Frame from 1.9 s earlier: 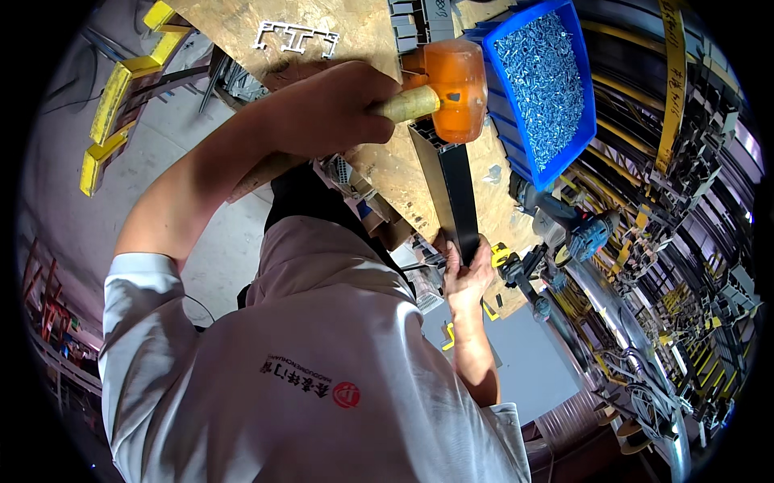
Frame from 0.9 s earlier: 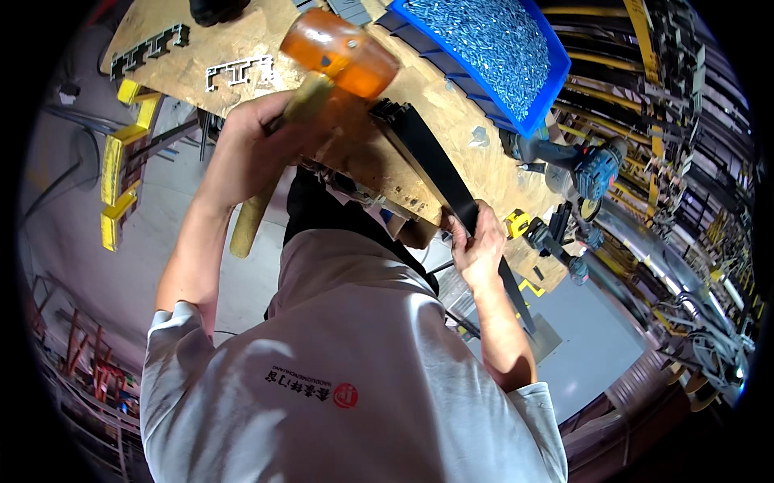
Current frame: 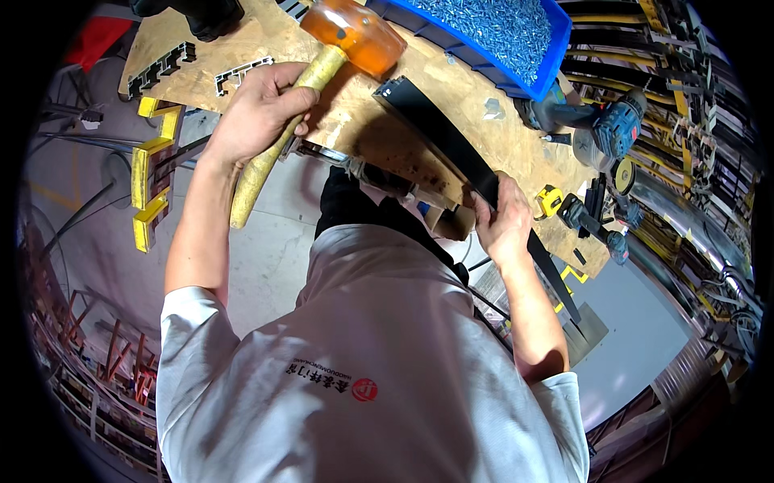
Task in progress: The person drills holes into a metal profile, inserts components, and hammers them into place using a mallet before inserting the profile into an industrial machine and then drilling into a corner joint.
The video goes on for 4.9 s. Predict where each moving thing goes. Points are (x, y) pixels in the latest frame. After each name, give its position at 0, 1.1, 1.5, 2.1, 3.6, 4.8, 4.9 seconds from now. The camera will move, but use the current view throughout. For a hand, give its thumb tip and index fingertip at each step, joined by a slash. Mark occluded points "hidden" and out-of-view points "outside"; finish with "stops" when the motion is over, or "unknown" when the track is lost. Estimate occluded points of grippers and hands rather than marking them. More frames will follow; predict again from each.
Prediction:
orange mallet with wooden handle: (314, 78) (318, 140) (543, 223) (520, 241) (606, 246) stops
long black metal profile: (490, 193) (487, 188) (463, 155) (486, 161) (559, 284) (570, 305) (570, 306)
short black template strip: hidden hidden hidden hidden (569, 241) (549, 298) (551, 295)
left hand: (317, 94)/(318, 100) (317, 177)/(319, 136) (526, 249)/(534, 208) (385, 130)/(390, 86) (525, 316)/(541, 310) (563, 311)/(570, 310) (565, 310)/(572, 311)
right hand: (479, 197)/(494, 174) (483, 204)/(510, 177) (453, 285)/(484, 234) (498, 236)/(523, 213) (599, 256)/(606, 248) (565, 324)/(572, 322) (566, 322)/(573, 320)

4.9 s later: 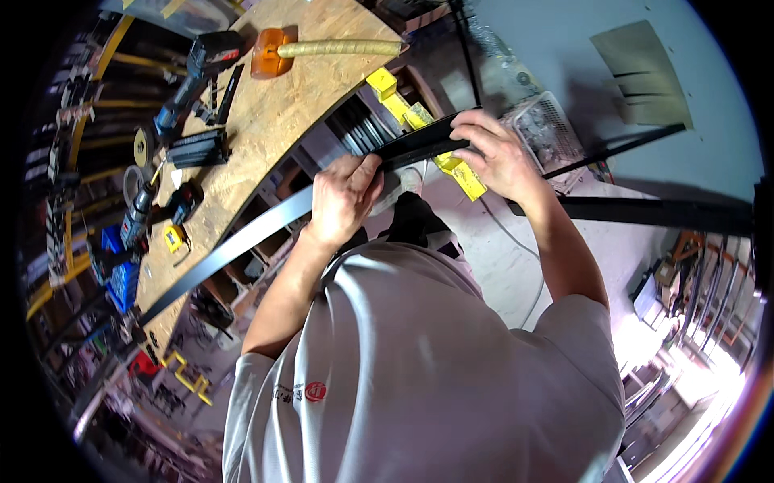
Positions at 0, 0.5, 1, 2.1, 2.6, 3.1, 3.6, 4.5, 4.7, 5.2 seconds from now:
long black metal profile: (296, 208) (309, 200) (291, 210) (233, 252) (205, 272) (186, 286) (161, 320) (155, 330) stops
short black template strip: (417, 153) (411, 147) (406, 152) (357, 176) hidden hidden hidden hidden hidden hidden
blue cordless drill: (129, 338) (129, 338) (129, 338) (129, 338) (129, 338) (129, 338) (129, 338) (129, 348) (129, 380) (177, 398)
left hand: (377, 178)/(379, 161) (382, 170)/(380, 154) (363, 186)/(358, 162) (303, 204)/(274, 178) (138, 259)/(136, 257) (147, 319)/(151, 318) (182, 371)/(190, 373) (124, 347)/(130, 348) (130, 375)/(133, 375) (195, 416)/(181, 397)
right hand: (459, 156)/(458, 138) (458, 142)/(454, 124) (461, 141)/(459, 123) (471, 122)/(468, 97) (369, 184)/(371, 162) (268, 226)/(253, 221) (197, 312)/(218, 299) (198, 340)/(195, 342) (210, 349)/(208, 352) (224, 407)/(195, 398)

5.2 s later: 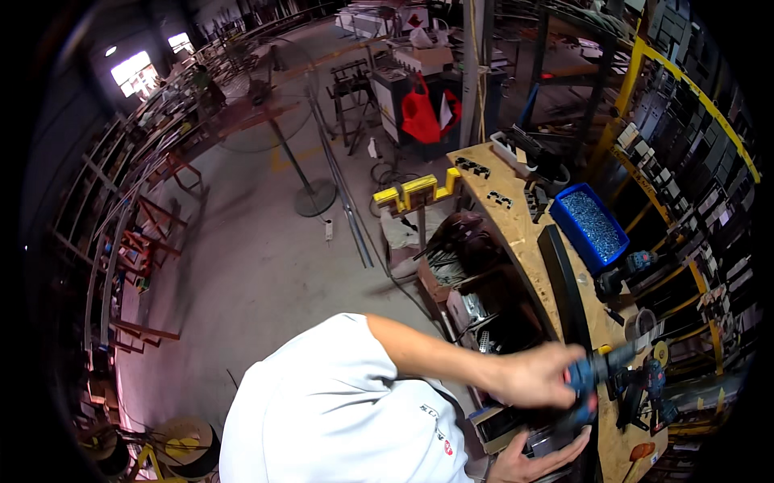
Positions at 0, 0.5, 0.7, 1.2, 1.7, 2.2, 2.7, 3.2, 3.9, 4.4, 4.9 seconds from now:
long black metal profile: (568, 302) (568, 302) (568, 302) (568, 302) (575, 470) (570, 443) (582, 437) outside stops
blue cordless drill: (587, 380) outside outside outside outside outside outside hidden hidden hidden outside
left hand: (564, 399)/(576, 375) outside outside outside outside outside outside unknown
right hand: (532, 423)/(583, 424) outside outside outside outside unknown

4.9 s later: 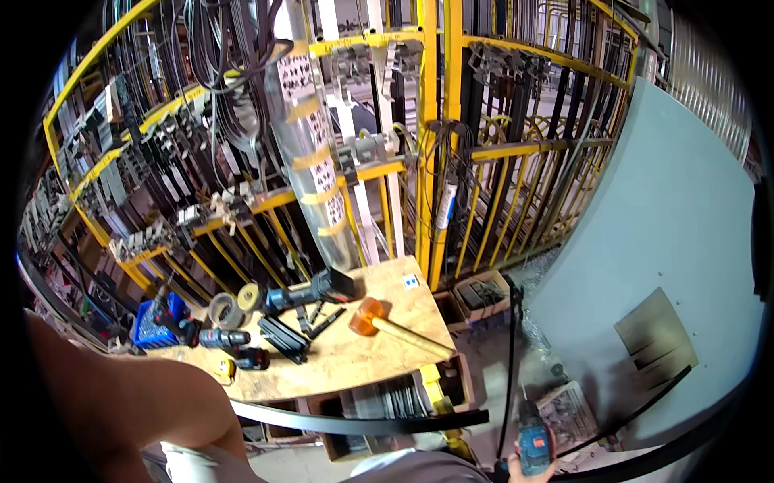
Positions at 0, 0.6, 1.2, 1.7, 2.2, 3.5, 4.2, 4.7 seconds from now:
long black metal profile: (339, 425) (341, 426) (345, 424) (351, 424) (353, 423) (362, 427) stops
short black template strip: hidden (455, 419) (447, 419) (447, 422) (427, 426) stops
blue cordless drill: (533, 441) (524, 465) outside outside outside outside (491, 476) (490, 476)
left hand: (258, 364)/(241, 324) (445, 435)/(450, 418) (437, 432)/(438, 416) (440, 433)/(439, 420) (448, 434)/(445, 423) stops
right hand: (511, 458)/(520, 450) (509, 479)/(543, 447) outside/(534, 472) outside/(519, 480) outside outside/(510, 463) outside/(500, 454) outside/(497, 457)

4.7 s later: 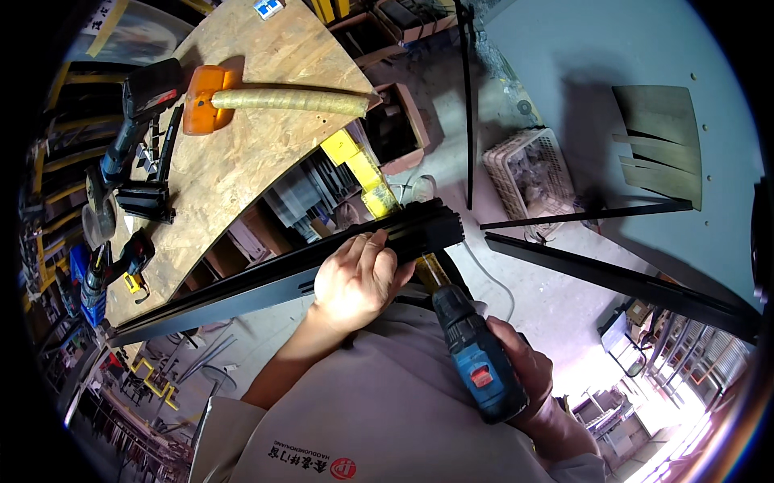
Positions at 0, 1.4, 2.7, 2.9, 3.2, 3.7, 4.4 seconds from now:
long black metal profile: (284, 278) (298, 274) (307, 271) (306, 271) (307, 274) (296, 274) (275, 280)
short black template strip: (369, 263) (379, 263) (387, 264) (386, 263) (387, 266) (381, 268) (363, 310)
blue cordless drill: (478, 356) (468, 364) (457, 352) (457, 351) (458, 351) (459, 359) (471, 400)
left hand: (405, 266)/(385, 256) (412, 269)/(387, 263) (411, 272)/(384, 269) (410, 272)/(384, 271) (411, 275)/(386, 271) (409, 274)/(386, 267) (394, 301)/(385, 295)
right hand: (472, 369)/(485, 324) (475, 390)/(479, 316) (466, 387)/(471, 303) (462, 387)/(469, 305) (464, 387)/(467, 304) (478, 387)/(468, 304) (484, 415)/(479, 349)

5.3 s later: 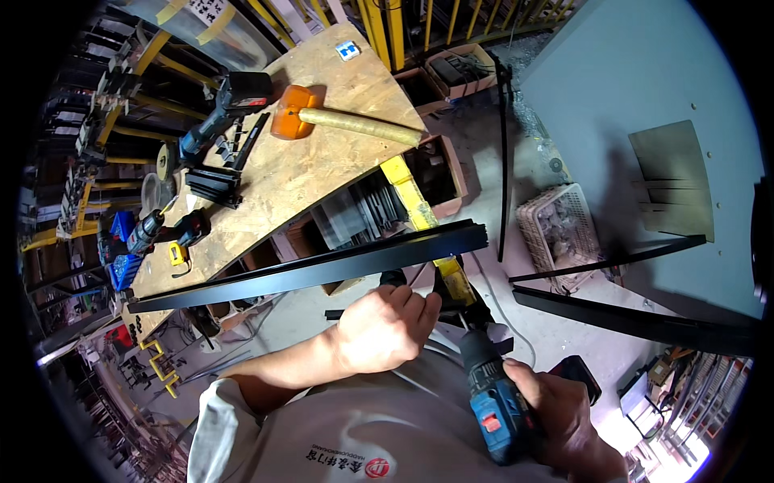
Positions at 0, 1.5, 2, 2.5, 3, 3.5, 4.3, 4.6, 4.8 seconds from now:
long black metal profile: (321, 268) (328, 270) (329, 270) (330, 272) (334, 274) (337, 276) stops
short black template strip: (399, 314) (298, 175) stops
blue cordless drill: (496, 401) (506, 240) (504, 239) (531, 264) (517, 328) (512, 325) (494, 326) (493, 324) (489, 319)
left hand: (413, 327)/(425, 297) (419, 272)/(409, 238) (426, 267)/(409, 250) (434, 274)/(411, 254) stops
right hand: (501, 416)/(510, 365) (495, 263)/(510, 220) (493, 263)/(509, 220) (519, 291)/(535, 235) (503, 358)/(518, 293) (503, 362)/(511, 287) (496, 363)/(491, 285) (498, 359)/(490, 281) (498, 346)/(489, 276)

